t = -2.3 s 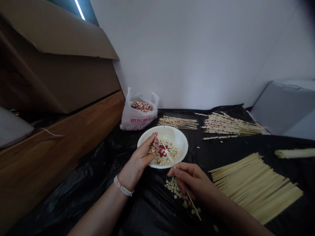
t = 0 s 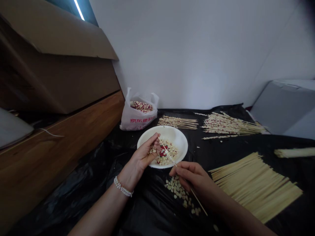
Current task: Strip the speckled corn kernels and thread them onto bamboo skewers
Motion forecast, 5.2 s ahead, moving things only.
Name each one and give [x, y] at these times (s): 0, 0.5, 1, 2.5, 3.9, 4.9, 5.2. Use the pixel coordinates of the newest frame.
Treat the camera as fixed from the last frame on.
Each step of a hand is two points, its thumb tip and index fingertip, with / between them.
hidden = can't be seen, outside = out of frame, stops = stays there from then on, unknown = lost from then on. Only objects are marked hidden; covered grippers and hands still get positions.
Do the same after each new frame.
bamboo skewer with corn kernels: [178, 167] [180, 165] [179, 166] [176, 170] [174, 172] [173, 173] [175, 170]
handful of speckled corn kernels: [153, 149] [159, 154] [154, 150] [151, 147] [150, 148] [150, 148] [153, 150]
left hand: [157, 140]/[158, 133] [165, 142]/[167, 138] [154, 146]/[156, 136] [154, 143]/[154, 133] [154, 137]/[153, 130] [152, 136]/[151, 130] [156, 139]/[157, 132]
right hand: [174, 166]/[170, 177] [175, 162]/[171, 170] [174, 163]/[170, 171] [171, 168]/[167, 178] [169, 171]/[165, 181] [168, 172]/[165, 182] [170, 169]/[167, 178]

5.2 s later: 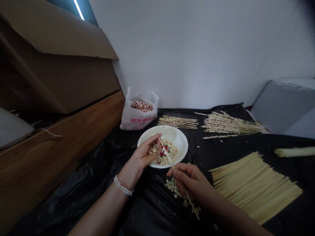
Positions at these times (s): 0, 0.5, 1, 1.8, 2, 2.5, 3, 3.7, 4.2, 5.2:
bamboo skewer with corn kernels: [175, 169] [180, 164] [180, 165] [175, 170] [175, 170] [174, 172] [172, 175] [173, 174] [171, 174] [175, 171]
handful of speckled corn kernels: [153, 149] [161, 153] [154, 147] [153, 147] [152, 147] [151, 146] [150, 146] [151, 146] [151, 146] [155, 148]
left hand: [156, 139]/[157, 132] [164, 140]/[167, 136] [155, 144]/[158, 136] [156, 144]/[156, 132] [158, 141]/[158, 131] [154, 142]/[152, 131] [153, 138]/[152, 131] [155, 138]/[154, 133] [153, 135]/[154, 131] [161, 137]/[162, 136]
right hand: [170, 169]/[167, 178] [176, 161]/[172, 169] [175, 162]/[171, 170] [171, 168]/[168, 178] [170, 169]/[167, 179] [170, 170]/[166, 180] [167, 175]/[165, 185] [169, 174]/[166, 184] [168, 174]/[166, 185] [170, 171]/[167, 179]

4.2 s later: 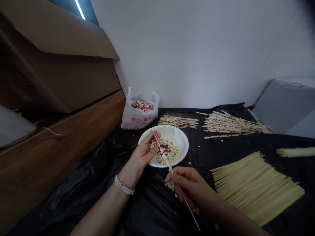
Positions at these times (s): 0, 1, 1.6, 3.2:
bamboo skewer with corn kernels: [172, 173] [175, 170] [180, 166] [174, 173]
handful of speckled corn kernels: [152, 145] [156, 147] [158, 147] [151, 144]
left hand: [154, 134]/[155, 130] [162, 136]/[163, 135] [162, 148]/[165, 136] [154, 135]/[154, 130]
right hand: [169, 173]/[167, 184] [171, 170]/[168, 178] [174, 163]/[172, 171] [169, 172]/[167, 182]

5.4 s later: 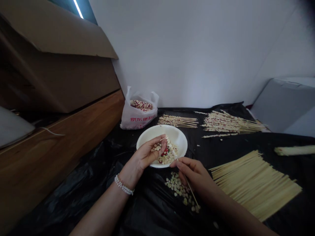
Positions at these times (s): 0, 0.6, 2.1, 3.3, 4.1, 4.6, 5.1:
bamboo skewer with corn kernels: [180, 164] [178, 166] [173, 171] [175, 167] [175, 168] [175, 169] [181, 163]
right hand: [174, 162]/[171, 169] [173, 164]/[168, 172] [169, 171]/[165, 180] [171, 168]/[168, 178] [171, 169]/[168, 178] [171, 168]/[168, 177] [175, 160]/[172, 167]

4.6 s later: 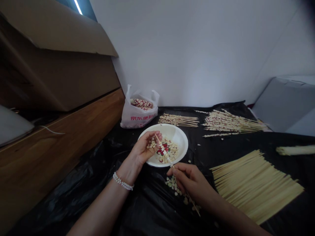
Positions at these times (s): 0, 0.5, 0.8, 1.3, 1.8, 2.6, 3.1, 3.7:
bamboo skewer with corn kernels: [175, 168] [181, 163] [179, 164] [177, 166] [176, 167] [174, 169] [172, 172] [174, 169]
right hand: [171, 168]/[167, 177] [174, 160]/[171, 167] [173, 162]/[170, 170] [172, 165]/[168, 173] [171, 167]/[167, 175] [170, 169]/[166, 178] stops

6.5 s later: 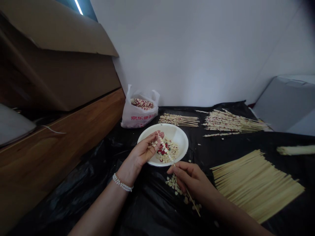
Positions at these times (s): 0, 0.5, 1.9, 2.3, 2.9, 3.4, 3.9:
left hand: [158, 138]/[158, 130] [153, 134]/[154, 129] stops

